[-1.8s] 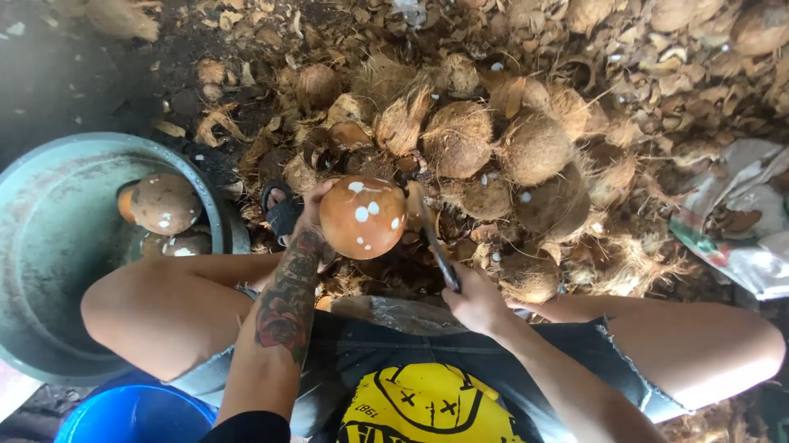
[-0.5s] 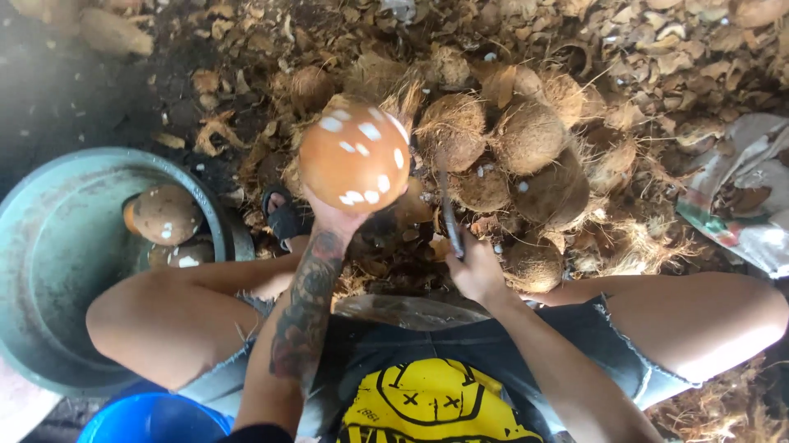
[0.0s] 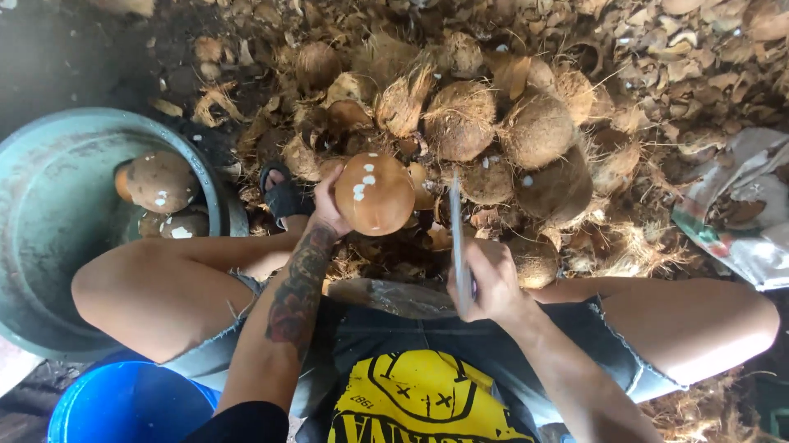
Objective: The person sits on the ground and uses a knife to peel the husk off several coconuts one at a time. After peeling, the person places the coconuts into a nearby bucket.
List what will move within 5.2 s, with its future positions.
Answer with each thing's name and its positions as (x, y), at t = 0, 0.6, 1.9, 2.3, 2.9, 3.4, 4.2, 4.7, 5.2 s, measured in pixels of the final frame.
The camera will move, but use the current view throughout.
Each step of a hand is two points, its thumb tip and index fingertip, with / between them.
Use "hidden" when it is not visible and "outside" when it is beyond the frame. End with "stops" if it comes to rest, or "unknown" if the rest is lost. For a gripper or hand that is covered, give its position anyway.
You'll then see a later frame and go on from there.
large orange-brown peeled coconut: (374, 194) (366, 194) (385, 181) (368, 165) (370, 192) (312, 156) (202, 228) (130, 276) (127, 276)
curved machete knife: (459, 246) (416, 226) (480, 204) (458, 207) (455, 211) (445, 209) (438, 219) stops
left hand: (339, 165)/(362, 167) (329, 157)/(337, 168) (336, 151)/(368, 148) (330, 150)/(374, 143) (333, 149)/(374, 144) (281, 144)/(314, 130) outside/(38, 173) (24, 292)/(104, 259) outside/(20, 212)
right hand: (459, 272)/(450, 270) (434, 275)/(431, 266) (468, 246)/(466, 245) (451, 254)/(452, 254) (450, 262)/(452, 266) (462, 241)/(474, 221) outside (148, 237)/(166, 230) (160, 121)/(152, 98)

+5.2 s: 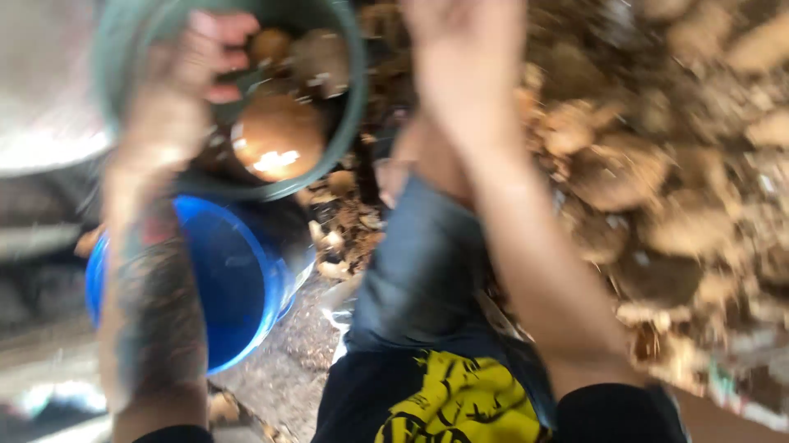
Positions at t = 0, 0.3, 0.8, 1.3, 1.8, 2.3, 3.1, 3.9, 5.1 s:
curved machete knife: (538, 251) (538, 251) (524, 237) (763, 292) outside outside outside (777, 284) (583, 231)
small brown coconut: (590, 334) (590, 334) (590, 334) (590, 334) (583, 334) (580, 328) (539, 225) (507, 190) (498, 180)
left hand: (211, 59)/(255, 34) (505, 38)/(504, 56) (534, 183)/(507, 172) (531, 237)/(512, 220) (587, 367)/(598, 326) (592, 357)/(596, 313) (575, 227)/(554, 194) (524, 137)/(528, 158) (499, 135)/(509, 150)
right hand: (426, 26)/outside (717, 164)/(680, 172) (524, 282)/(547, 263) (762, 354)/(748, 327) outside outside outside (621, 295)/(630, 293) (517, 270)/(521, 265)

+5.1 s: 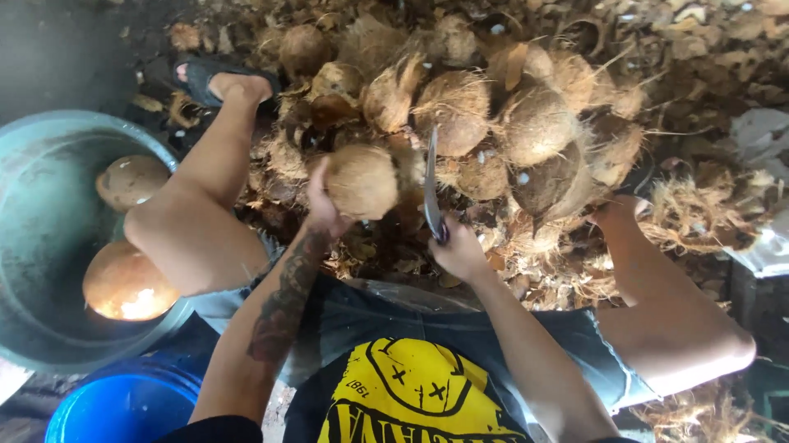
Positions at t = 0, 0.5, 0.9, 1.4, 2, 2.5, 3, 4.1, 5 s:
curved machete knife: (432, 197) (441, 215) (447, 188) (447, 188) (447, 188) (424, 205) (428, 199) (417, 239) (568, 286)
small brown coconut: (361, 182) (375, 193) (415, 241) (404, 240) (344, 168) (341, 166) (351, 183) (358, 192) (349, 185)
left hand: (323, 151)/(356, 149) (344, 157)/(389, 166) (412, 203)/(422, 193) (413, 255)/(428, 201) (315, 171)/(326, 147) (291, 126)/(329, 117) (311, 140)/(359, 142) (349, 160)/(356, 149) (314, 154)/(341, 153)
right hand: (426, 248)/(431, 240) (433, 217)/(455, 185) (448, 177)/(437, 229) (492, 155)/(464, 202) (653, 186)/(616, 186) (450, 255)/(456, 222) (438, 252)/(444, 231) (424, 283)/(425, 300) (457, 293)/(461, 301)

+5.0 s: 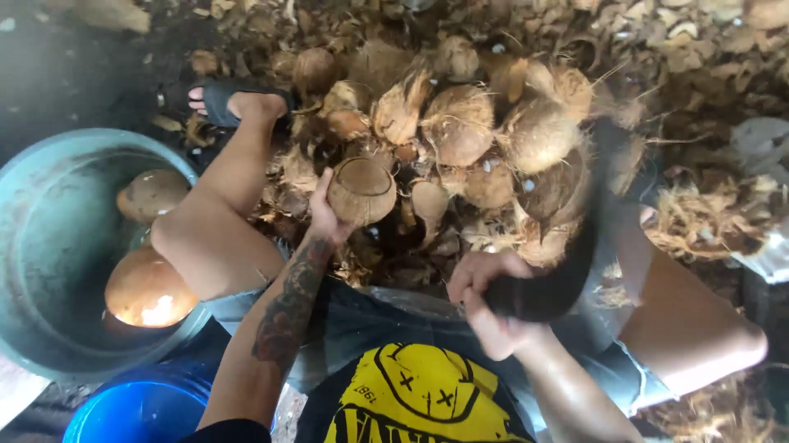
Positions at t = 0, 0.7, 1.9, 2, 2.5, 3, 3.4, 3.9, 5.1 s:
curved machete knife: (579, 271) (546, 368) (437, 249) (443, 243) (441, 242) (444, 253) (525, 332) (601, 377) (419, 237)
small brown coconut: (362, 191) (368, 193) (367, 188) (364, 195) (372, 201) (373, 204) (369, 194) (373, 188) (368, 201)
left hand: (327, 165)/(351, 165) (344, 167)/(360, 166) (335, 157)/(365, 160) (329, 162)/(368, 163) (352, 162)/(379, 170) (354, 170)/(370, 174) (350, 167)/(363, 168) (355, 170)/(361, 160) (354, 171)/(367, 174)
right hand: (470, 291)/(474, 299) (431, 265)/(428, 271) (433, 280)/(434, 284) (441, 286)/(442, 299) (441, 290)/(446, 299) (435, 290)/(439, 304) (428, 291)/(426, 285) (445, 287)/(463, 281) (445, 286)/(445, 286)

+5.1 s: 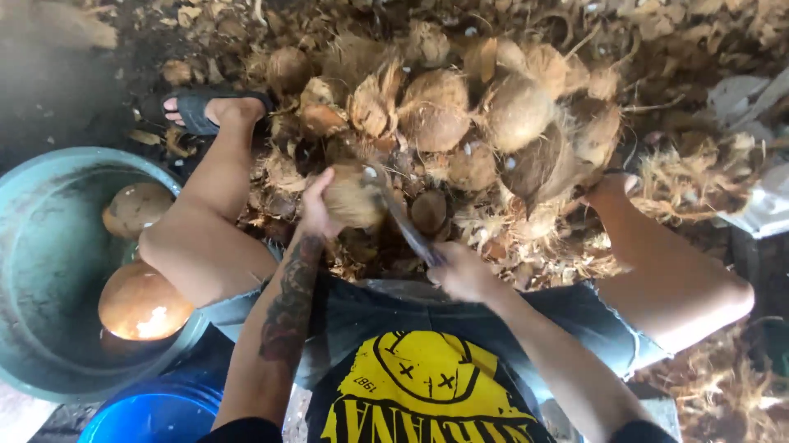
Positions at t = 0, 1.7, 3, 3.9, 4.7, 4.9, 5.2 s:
curved machete knife: (404, 224) (426, 240) (498, 222) (414, 233) (444, 213) (542, 234) (449, 224)
small brown coconut: (354, 194) (368, 189) (368, 189) (363, 186) (359, 182) (369, 176) (368, 187)
left hand: (337, 166)/(351, 168) (348, 166)/(357, 159) (336, 163)/(353, 162) (328, 160)/(350, 162) (327, 159)/(353, 155) (341, 157)/(361, 154) (340, 161)/(364, 160)
right hand: (436, 271)/(436, 271) (424, 273)/(430, 276) (449, 264)/(445, 271) (426, 285)/(431, 293) (443, 259)/(437, 268) (452, 267)/(448, 274) (440, 254)/(449, 283)

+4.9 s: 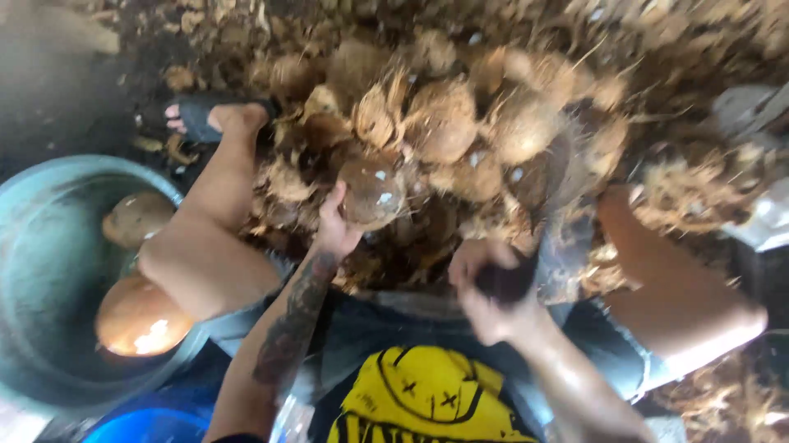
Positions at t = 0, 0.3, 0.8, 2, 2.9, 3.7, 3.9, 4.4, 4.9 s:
curved machete knife: (549, 252) (452, 239) (449, 241) (407, 242) (481, 243) (591, 404) (438, 257) (430, 256) (410, 241)
small brown coconut: (371, 191) (370, 202) (375, 211) (370, 213) (357, 217) (364, 208) (371, 215) (369, 209) (365, 201)
left hand: (344, 172)/(363, 168) (342, 176)/(366, 175) (347, 184)/(371, 186) (352, 190)/(375, 177) (333, 183)/(355, 192) (344, 181)/(360, 186) (339, 179)/(365, 183) stops
right hand: (457, 285)/(453, 292) (443, 270)/(453, 300) (448, 280)/(450, 286) (442, 302)/(446, 302) (468, 289)/(469, 296) (468, 342)/(505, 384) (438, 297)/(443, 317) (440, 304)/(442, 311) (434, 294)/(436, 283)

